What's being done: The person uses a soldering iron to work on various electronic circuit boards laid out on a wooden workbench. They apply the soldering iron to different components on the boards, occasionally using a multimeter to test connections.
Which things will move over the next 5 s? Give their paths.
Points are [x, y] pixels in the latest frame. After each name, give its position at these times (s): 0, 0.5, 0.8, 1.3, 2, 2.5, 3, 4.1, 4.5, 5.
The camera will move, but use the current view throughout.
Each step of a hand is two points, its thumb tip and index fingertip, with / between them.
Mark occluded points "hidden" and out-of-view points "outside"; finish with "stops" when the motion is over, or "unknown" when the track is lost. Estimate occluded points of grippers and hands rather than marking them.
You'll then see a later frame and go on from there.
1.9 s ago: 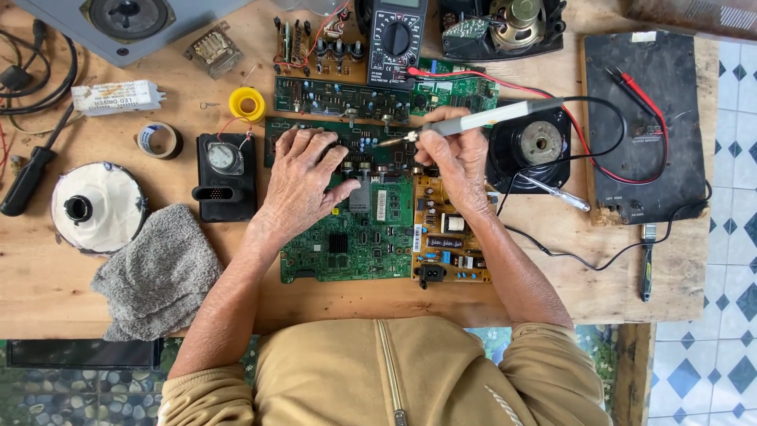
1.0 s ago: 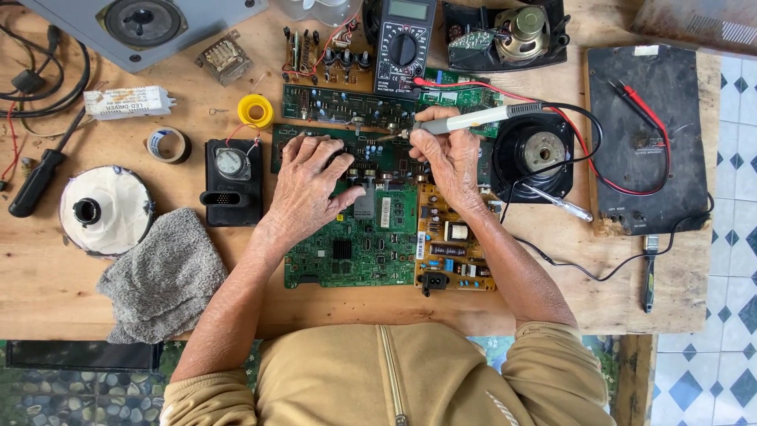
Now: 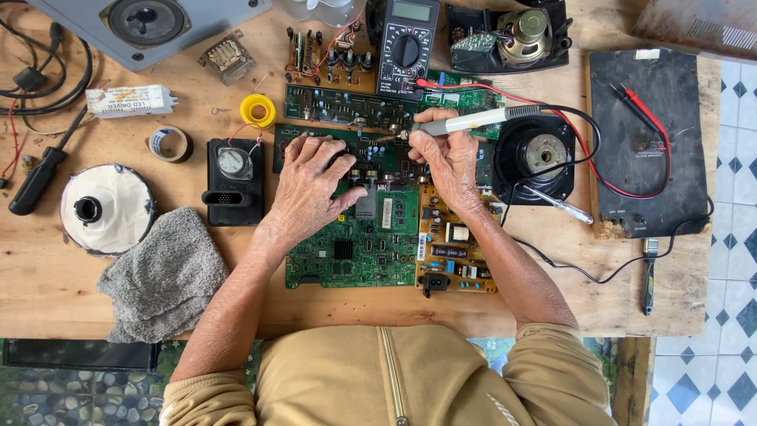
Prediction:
white and grey soldering iron: [455, 124] [452, 134] [441, 147] [433, 146] [425, 143] [414, 140] [416, 139] [488, 191] [494, 194] [488, 197]
right hand: [416, 132]/[418, 123] [408, 142]/[411, 131] [398, 151]/[404, 133] [391, 151]/[397, 135] [387, 150]/[392, 137] [383, 150]/[387, 138] [381, 146]/[384, 134] [444, 196]/[447, 186] stops

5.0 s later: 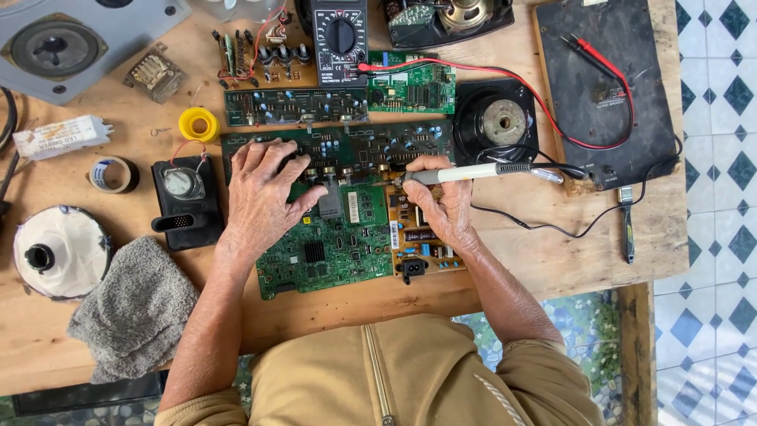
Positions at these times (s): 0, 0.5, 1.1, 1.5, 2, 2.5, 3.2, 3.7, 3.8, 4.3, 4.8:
white and grey soldering iron: [452, 174] [549, 147] [531, 145] [523, 143] [522, 145] [515, 146] [512, 145] [536, 145] [538, 145] [523, 149] [517, 152]
right hand: [407, 179]/[411, 168] [518, 141]/[511, 135] [489, 140]/[488, 137] [484, 140]/[483, 139] [480, 142]/[480, 139] [472, 143]/[472, 142] [473, 141]/[472, 140] [497, 138]/[496, 137] [497, 137]/[496, 136] [483, 137]/[485, 132] [477, 141]/[478, 136]

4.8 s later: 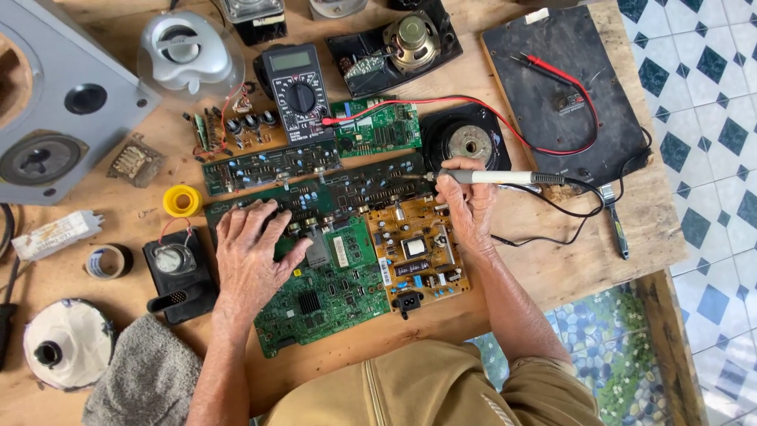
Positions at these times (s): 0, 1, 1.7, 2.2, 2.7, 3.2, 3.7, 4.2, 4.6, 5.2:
white and grey soldering iron: [483, 178] [486, 176] [453, 205] [445, 203] [447, 203] [446, 204] [449, 203] [458, 198] [442, 213] [428, 216]
right hand: [443, 174]/[444, 168] [445, 172]/[446, 166] [410, 203]/[416, 189] [406, 200]/[410, 192] [407, 202]/[411, 193] [406, 202]/[411, 192] [406, 202]/[411, 190] [418, 196]/[420, 186] [402, 219]/[402, 205] [389, 227]/[389, 210]

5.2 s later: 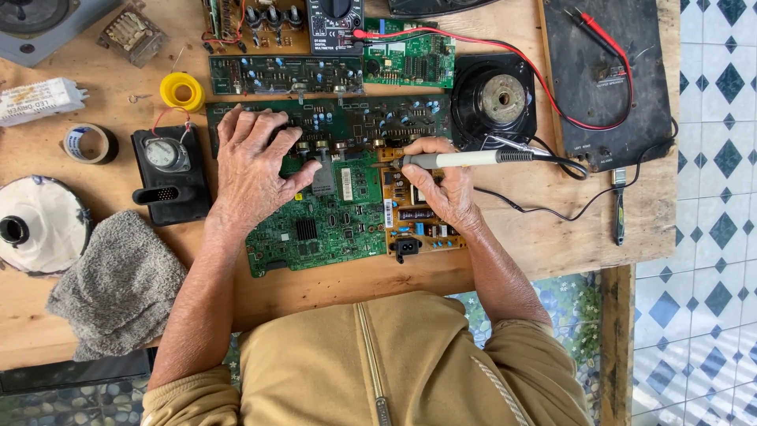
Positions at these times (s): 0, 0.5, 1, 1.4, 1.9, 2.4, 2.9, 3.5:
white and grey soldering iron: [451, 160] [449, 159] [446, 160] [447, 161] [445, 162] [443, 163] [442, 167] [465, 146]
right hand: [408, 165]/[410, 147] [408, 162]/[411, 146] [407, 163]/[409, 146] [407, 162]/[409, 146] [406, 164]/[408, 146] [403, 168]/[406, 150] [401, 173]/[407, 152] [426, 153]/[426, 142]

